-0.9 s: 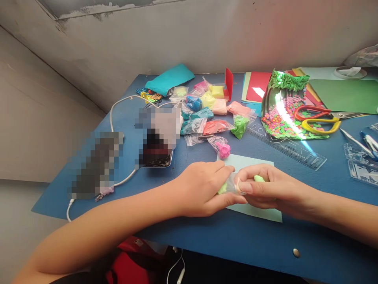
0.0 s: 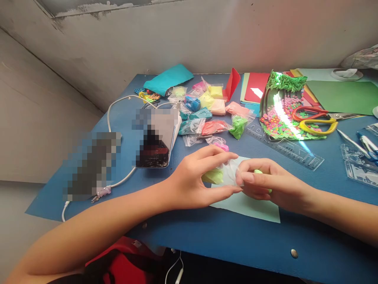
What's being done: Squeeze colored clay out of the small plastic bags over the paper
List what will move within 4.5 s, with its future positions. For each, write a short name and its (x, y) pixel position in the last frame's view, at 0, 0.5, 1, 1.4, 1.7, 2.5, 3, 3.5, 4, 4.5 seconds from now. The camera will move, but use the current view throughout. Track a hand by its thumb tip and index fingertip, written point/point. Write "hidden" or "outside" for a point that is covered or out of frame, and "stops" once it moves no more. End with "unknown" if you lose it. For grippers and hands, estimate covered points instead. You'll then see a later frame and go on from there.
small clear plastic bag with light green clay: (223, 174) (221, 168) (226, 167) (227, 171) (224, 168) (222, 166) (221, 164) (221, 171) (220, 169) (221, 175)
light green clay lump: (259, 174) (259, 170) (259, 174) (260, 173) (261, 181) (260, 172) (264, 150) (240, 167) (231, 158) (229, 173)
left hand: (239, 189)/(242, 160) (239, 186)/(232, 148) (239, 190)/(239, 155) (242, 191)/(245, 162) (237, 183)/(237, 153) (236, 179)/(237, 156) (238, 176)/(236, 150) (242, 184)/(241, 157) (238, 177)/(237, 145) (221, 184)/(241, 168)
right hand: (241, 175)/(241, 189) (238, 172)/(239, 184) (237, 177)/(239, 188) (239, 171)/(233, 183) (242, 168)/(219, 171) (236, 171)/(227, 165) (252, 157)/(256, 128) (246, 170)/(230, 146) (245, 169)/(246, 165) (245, 171)/(244, 180)

